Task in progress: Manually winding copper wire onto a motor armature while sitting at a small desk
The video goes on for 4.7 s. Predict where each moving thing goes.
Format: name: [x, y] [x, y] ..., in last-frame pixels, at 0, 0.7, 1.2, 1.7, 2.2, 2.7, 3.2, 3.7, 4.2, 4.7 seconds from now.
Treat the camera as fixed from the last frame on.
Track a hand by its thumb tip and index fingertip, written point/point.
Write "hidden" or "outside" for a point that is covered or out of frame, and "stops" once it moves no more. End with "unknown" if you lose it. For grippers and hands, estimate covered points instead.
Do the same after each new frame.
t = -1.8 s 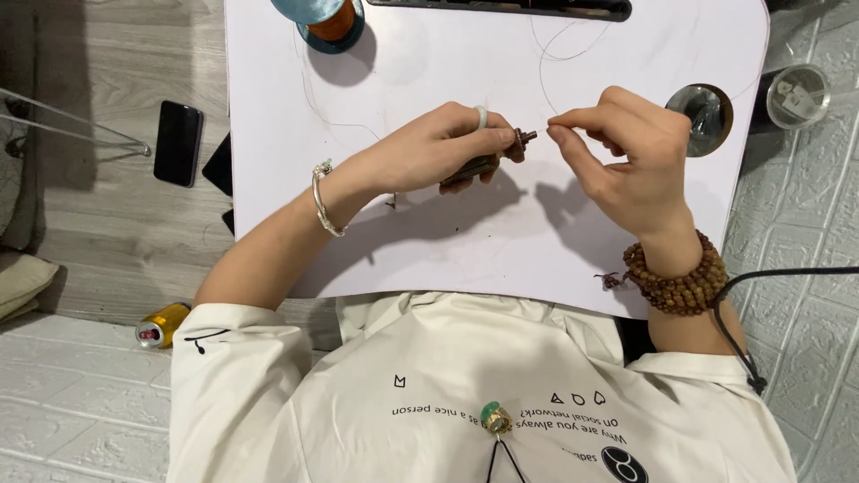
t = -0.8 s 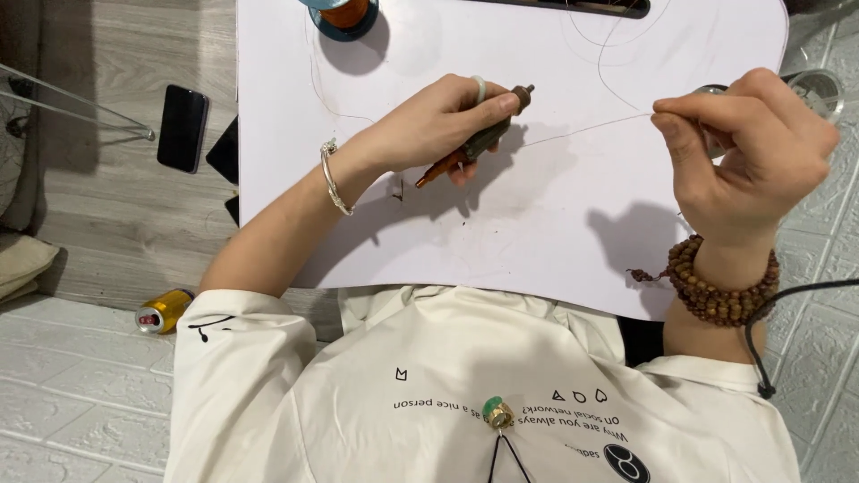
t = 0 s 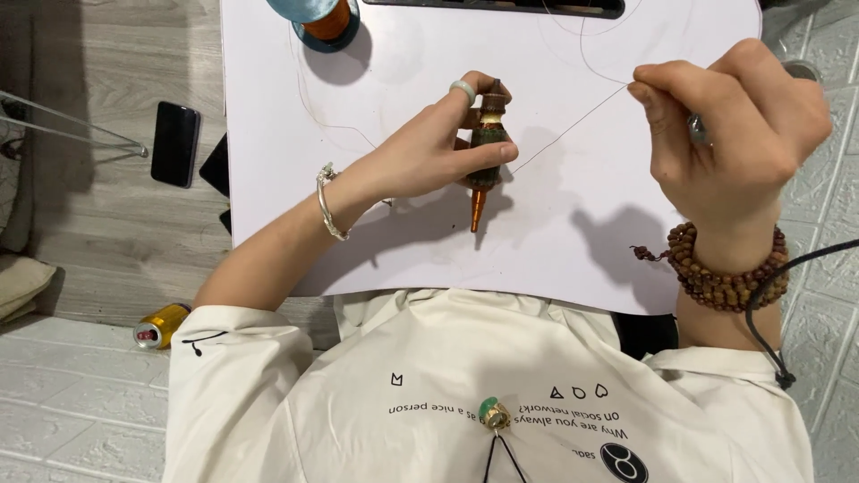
motor armature with copper-wrapped shaft: [487, 150] [510, 127] [508, 174] [509, 145] [463, 100] [468, 134] [471, 141] [487, 144] [496, 145] [498, 142]
thin copper wire strand: [620, 90] [589, 124] [611, 84] [682, 58] [623, 93] [580, 101] [512, 134] [523, 149] stops
left hand: [513, 153]/[504, 96] [504, 128]/[535, 83] [490, 196]/[507, 162] [497, 165]/[514, 128] [470, 125]/[485, 74] [491, 141]/[499, 119] [496, 153]/[510, 115] [507, 161]/[510, 116] [522, 177]/[532, 120] [497, 149]/[532, 124]
right hand: [628, 63]/[644, 71] [599, 105]/[614, 111] [621, 56]/[635, 66] [694, 40]/[697, 50] [637, 88]/[640, 97] [595, 150]/[598, 128] [509, 158]/[510, 126] [534, 156]/[535, 145] [536, 155]/[543, 142] [531, 157]/[536, 135]

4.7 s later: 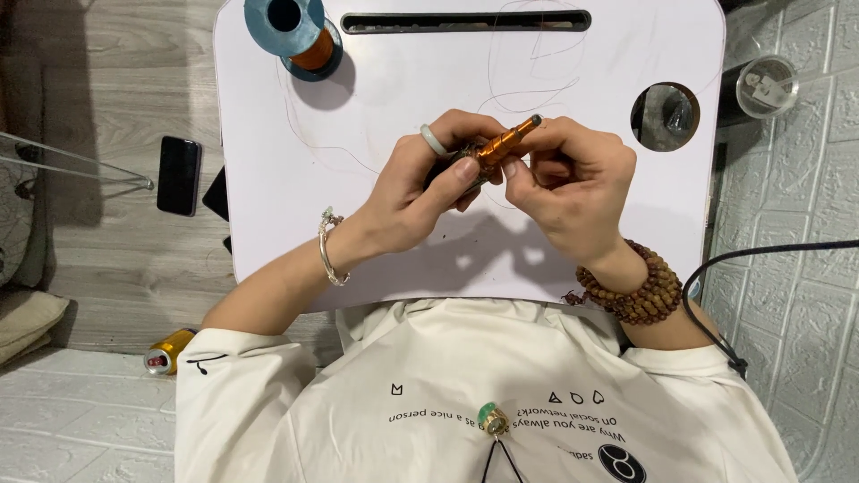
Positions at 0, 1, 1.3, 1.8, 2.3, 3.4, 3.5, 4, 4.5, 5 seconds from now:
motor armature with copper-wrapped shaft: [474, 158] [477, 158] [472, 162] [467, 154] [463, 165] [462, 188] [463, 190] [462, 187] [459, 180] [454, 178]
thin copper wire strand: [505, 160] [505, 158] [504, 159] [501, 154] [492, 165] [493, 192] [492, 192] [497, 183] [493, 178] [489, 182]
left hand: [473, 165]/[505, 139] [466, 155]/[511, 135] [492, 184]/[492, 134] [469, 159]/[501, 122] [470, 165]/[500, 143] [456, 198]/[490, 168] [455, 201]/[490, 169] [482, 206]/[489, 165] [475, 193]/[487, 162] [474, 190]/[484, 163]
right hand: [510, 169]/[512, 148] [504, 157]/[509, 157] [505, 157]/[510, 158] [502, 153]/[507, 156] [494, 163]/[500, 166] [496, 190]/[502, 188] [497, 191]/[507, 190] [500, 184]/[503, 182] [497, 180]/[501, 175] [493, 181]/[499, 181]

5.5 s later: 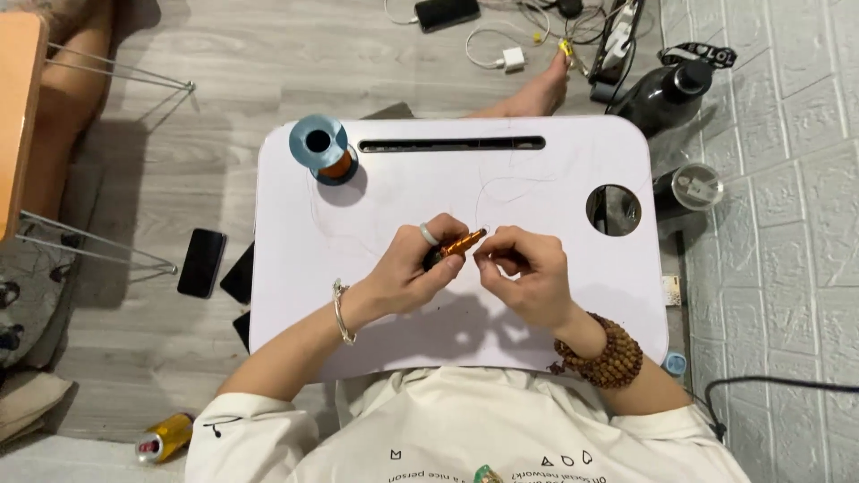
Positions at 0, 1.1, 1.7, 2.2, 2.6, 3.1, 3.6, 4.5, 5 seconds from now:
motor armature with copper-wrapped shaft: [446, 251] [453, 243] [457, 248] [456, 253] [443, 251] [440, 241] [453, 220] [424, 207] [408, 189]
thin copper wire strand: [475, 254] [491, 252] [496, 233] [495, 239] [501, 248] [459, 241] [471, 228] [512, 198] [545, 173]
left hand: [459, 255]/[469, 248] [459, 245]/[471, 247] [463, 250]/[478, 247] [465, 257]/[476, 254] [453, 255]/[459, 253] [451, 246]/[455, 244] [456, 221]/[459, 235] [431, 206]/[436, 221] [414, 188]/[419, 204]
right hand: [479, 259]/[480, 257] [502, 234]/[507, 201] [496, 234]/[495, 221] [501, 242]/[494, 226] [508, 249]/[503, 240] [467, 248]/[457, 235] [470, 230]/[474, 233] [530, 201]/[534, 203] [564, 176]/[568, 179]

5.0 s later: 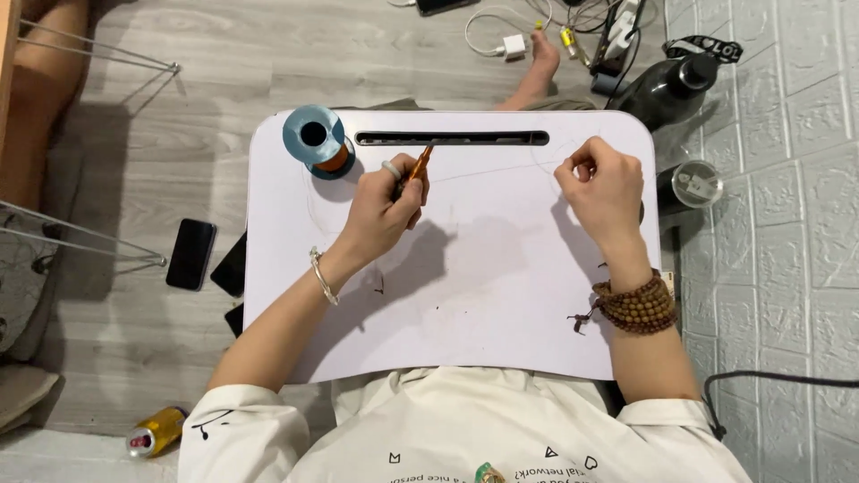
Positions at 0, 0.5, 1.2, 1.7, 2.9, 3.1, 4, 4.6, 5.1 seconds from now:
motor armature with copper-wrapped shaft: [413, 178] [416, 175] [425, 191] [423, 197] [434, 201] [432, 201] [423, 195] [430, 206] [431, 210]
thin copper wire strand: [550, 165] [595, 162] [477, 195] [477, 195] [496, 213] [545, 215] [588, 186] [460, 196] [454, 218]
left hand: [419, 177]/[424, 194] [420, 175]/[426, 184] [429, 189]/[435, 201] [428, 192]/[436, 206] [441, 204]/[443, 213] [441, 202]/[441, 215] [429, 196]/[431, 204] [439, 205]/[442, 208] [444, 209]/[446, 210]
right hand: [569, 169]/[573, 172] [613, 148]/[615, 150] [472, 136]/[480, 121] [481, 136]/[474, 120] [502, 185]/[509, 157] [554, 176]/[567, 131] [599, 159]/[646, 132] [466, 208]/[461, 206] [456, 219]/[454, 222]

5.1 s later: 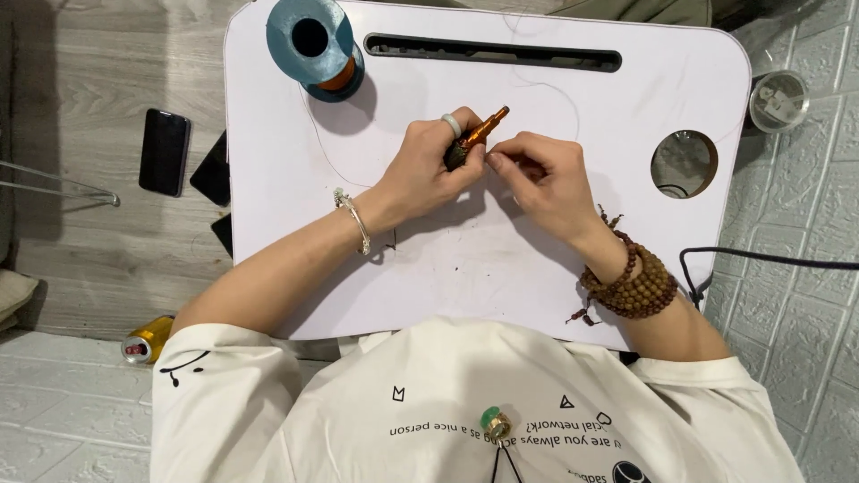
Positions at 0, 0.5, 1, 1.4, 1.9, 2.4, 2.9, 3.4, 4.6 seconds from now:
motor armature with copper-wrapped shaft: [463, 146] [464, 151] [462, 152] [466, 160] [464, 159] [471, 157] [470, 151] [452, 159] [455, 173]
thin copper wire strand: [489, 154] [491, 159] [496, 158] [500, 158] [512, 161] [516, 156] [517, 180] [512, 199] [514, 191]
left hand: [480, 146]/[482, 147] [476, 159]/[490, 133] [484, 165]/[490, 133] [481, 178]/[494, 144] [489, 177]/[504, 150] [472, 146]/[494, 128] [486, 174]/[494, 120] [483, 177]/[474, 127] [481, 191]/[470, 140]
right hand: [491, 156]/[488, 160] [498, 158]/[492, 169] [501, 165]/[498, 166] [512, 164]/[504, 166] [519, 159]/[518, 161] [524, 158]/[524, 160] [528, 190]/[534, 186] [525, 210]/[522, 205] [526, 199]/[524, 196]

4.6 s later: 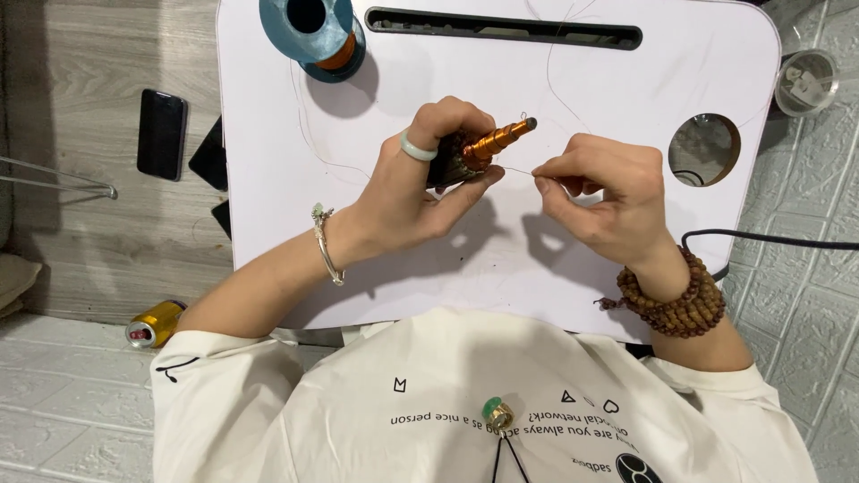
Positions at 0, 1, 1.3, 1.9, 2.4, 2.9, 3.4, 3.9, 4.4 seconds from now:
motor armature with copper-wrapped shaft: [464, 157] [472, 176] [479, 161] [489, 148] [479, 136] [493, 142] [462, 136] [450, 130] [448, 120]
thin copper wire strand: [529, 173] [538, 166] [541, 157] [549, 142] [549, 136] [544, 136] [527, 152] [468, 192] [469, 189]
left hand: [493, 175]/[481, 121] [483, 214]/[500, 138] [489, 202]/[506, 124] [476, 159]/[510, 107] [470, 157]/[494, 88] [475, 147]/[512, 97] [467, 123]/[489, 116] [444, 109]/[466, 99] [439, 102]/[456, 84]
right hand: [541, 182]/[539, 179] [551, 172]/[553, 170] [554, 164]/[555, 161] [561, 148]/[565, 140] [558, 144]/[566, 136] [556, 143]/[559, 133] [549, 161]/[541, 149] [483, 208]/[467, 189] [478, 207]/[468, 188]

